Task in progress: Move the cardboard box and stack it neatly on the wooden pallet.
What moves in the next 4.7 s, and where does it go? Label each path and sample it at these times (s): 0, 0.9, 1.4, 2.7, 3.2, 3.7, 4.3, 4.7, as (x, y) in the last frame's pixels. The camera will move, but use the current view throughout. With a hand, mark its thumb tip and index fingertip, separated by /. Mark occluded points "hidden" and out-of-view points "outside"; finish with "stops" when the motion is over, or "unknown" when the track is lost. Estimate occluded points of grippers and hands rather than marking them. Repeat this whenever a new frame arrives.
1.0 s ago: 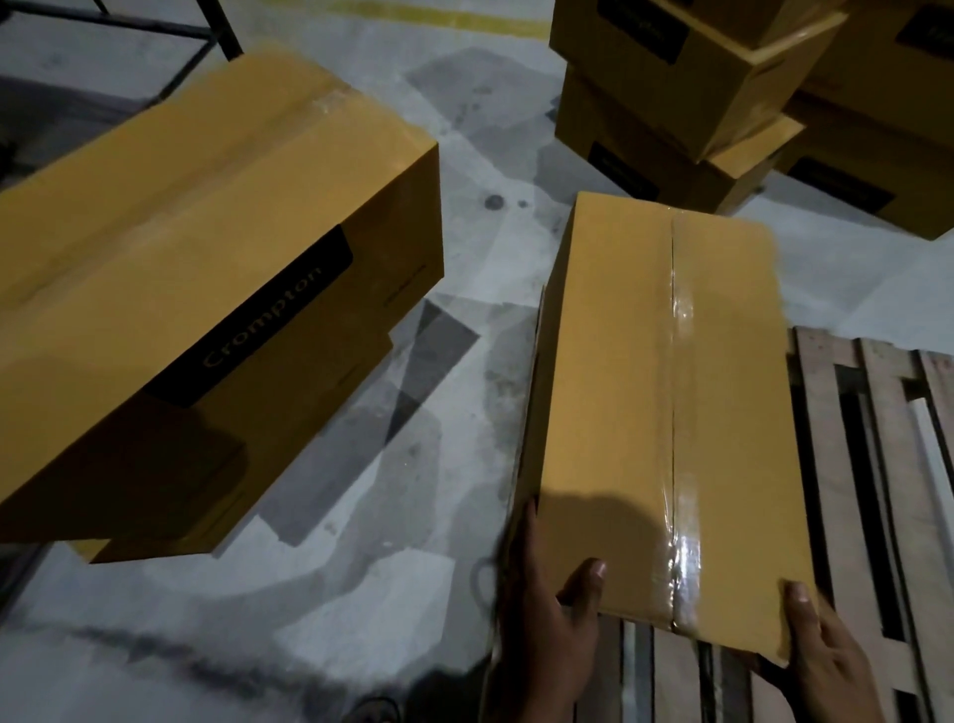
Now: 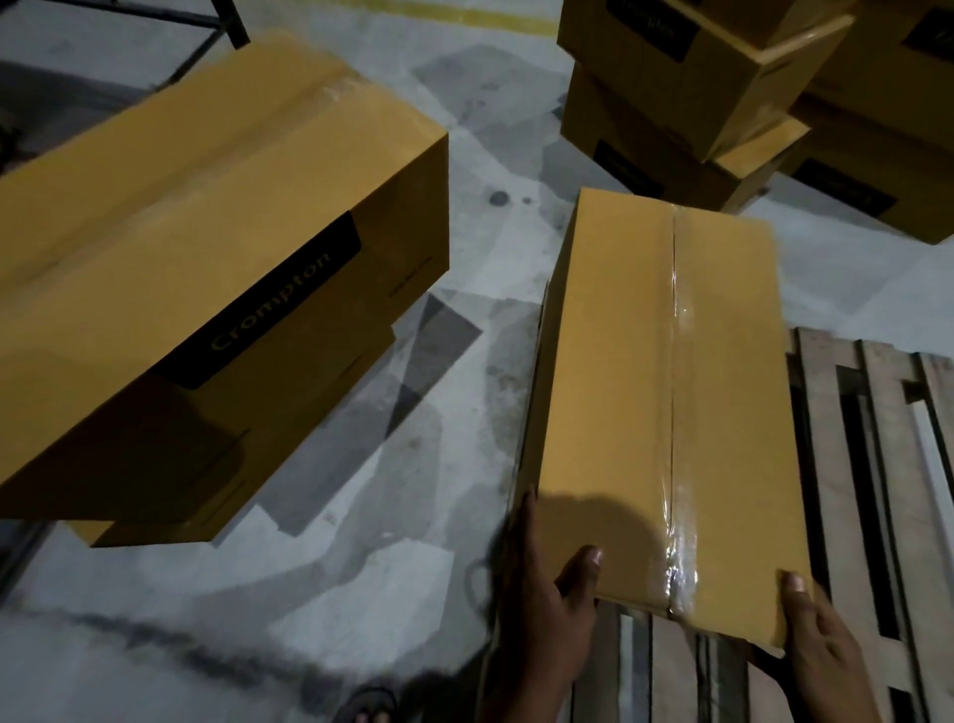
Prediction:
taped brown cardboard box: hidden (666, 395) (668, 392) (766, 406) stops
taped brown cardboard box: (209, 261) (209, 261) (209, 261) (209, 261) (206, 274) (230, 272) (294, 241) (665, 199)

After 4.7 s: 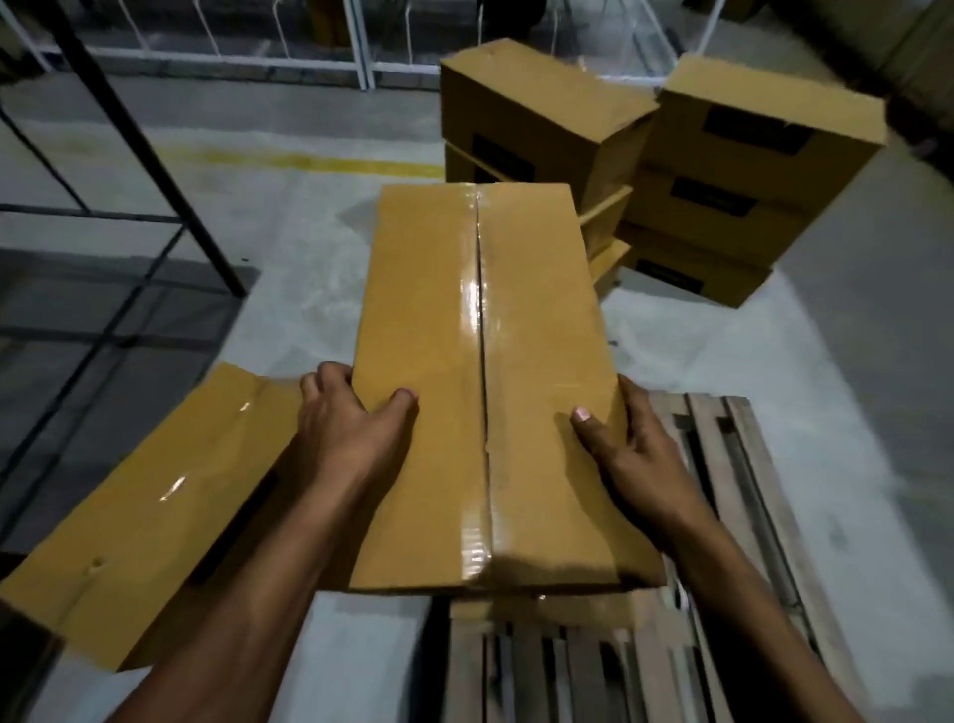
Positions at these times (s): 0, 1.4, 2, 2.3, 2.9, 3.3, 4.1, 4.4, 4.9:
taped brown cardboard box: (484, 380) (701, 483) (690, 494) (689, 493) (684, 481) (687, 480) stops
left hand: (407, 387)/(357, 376) (678, 489)/(637, 473) (710, 616)/(633, 529) (710, 645)/(634, 541) (679, 636)/(638, 544) (667, 638)/(635, 547) (649, 635)/(628, 554) (650, 630)/(626, 555) (652, 627)/(626, 554)
right hand: (581, 404)/(613, 364) (804, 508)/(808, 479) (791, 614)/(810, 599) (790, 613)/(802, 603) (800, 606)/(807, 590) (800, 605)/(809, 589) (797, 607)/(803, 595) (794, 608)/(798, 599) (789, 604)/(797, 600)

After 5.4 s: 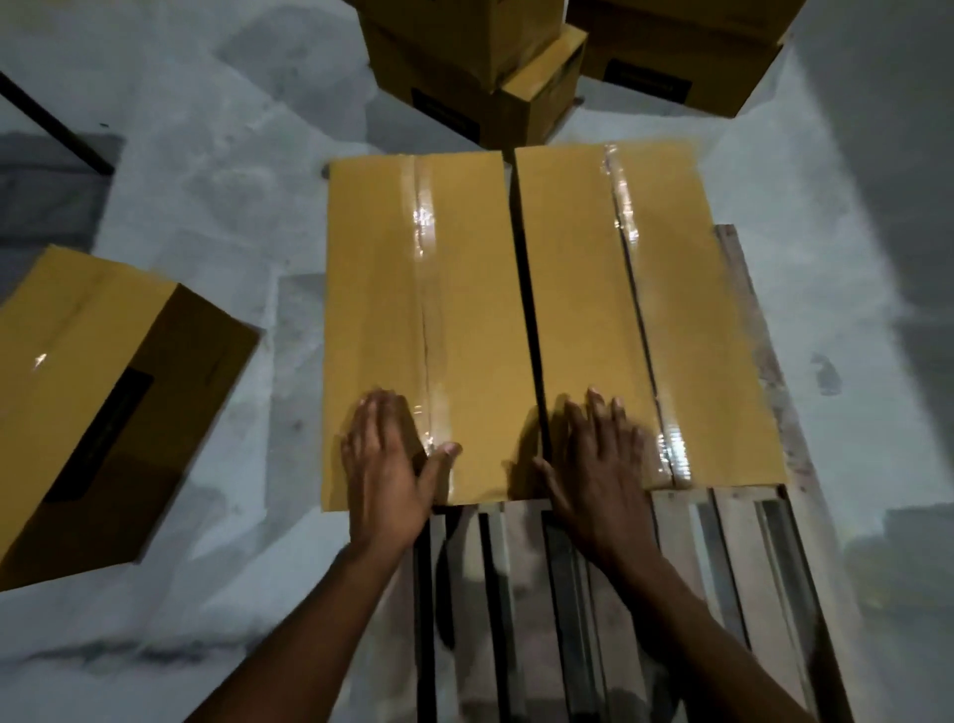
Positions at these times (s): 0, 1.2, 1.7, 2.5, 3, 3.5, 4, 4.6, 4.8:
taped brown cardboard box: (428, 328) (451, 325) (471, 322) (496, 313) (502, 311) (506, 335) stops
brown cardboard box with torn tape: (89, 402) (89, 402) (89, 402) (89, 402) (89, 402) (89, 402) (89, 402) (165, 379) (185, 384)
left hand: (451, 439)/(389, 394) (387, 417)/(318, 387) (376, 486)/(318, 434) (377, 494)/(320, 431) (375, 502)/(335, 451) (201, 536)/(214, 501) (47, 489)/(31, 475) outside outside
right hand: (539, 457)/(574, 399) (511, 422)/(535, 378) (434, 433)/(485, 394) (321, 428)/(364, 367) (323, 432)/(365, 372) (265, 524)/(262, 480) (103, 515)/(106, 485) (32, 536)/(60, 503) (27, 519)/(67, 481)

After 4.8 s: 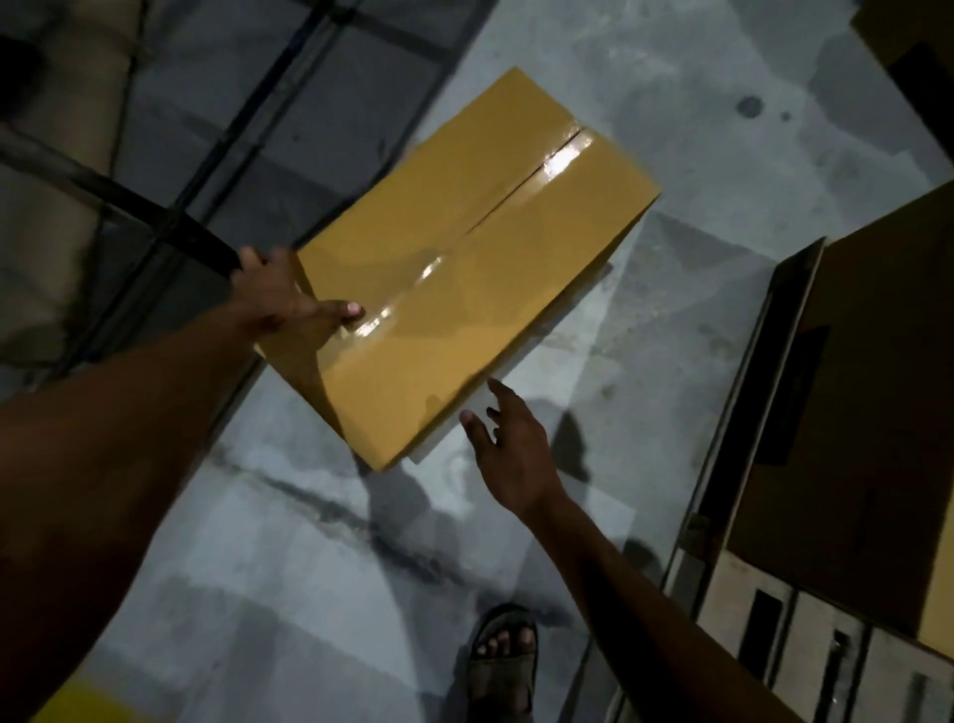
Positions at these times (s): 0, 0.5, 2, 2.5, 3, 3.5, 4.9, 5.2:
brown cardboard box with torn tape: (455, 268) (517, 349) outside outside outside outside outside outside
left hand: (363, 310)/(290, 260) (475, 355)/(433, 333) unknown
right hand: (464, 412)/(489, 379) (595, 432)/(614, 409) unknown

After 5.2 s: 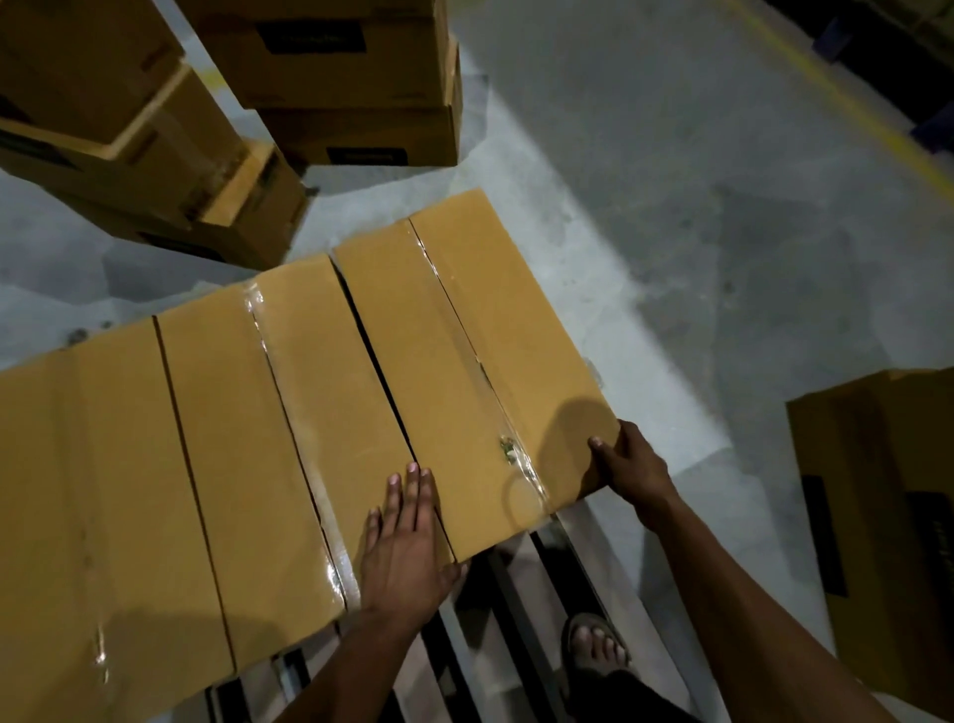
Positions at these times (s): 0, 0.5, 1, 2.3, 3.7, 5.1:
left hand: (470, 560)/(415, 472) (464, 560)/(417, 476) (466, 552)/(417, 475) (434, 588)/(385, 500) unknown
right hand: (594, 435)/(606, 425) (592, 434)/(606, 424) (589, 432)/(604, 422) (553, 517)/(591, 470) unknown

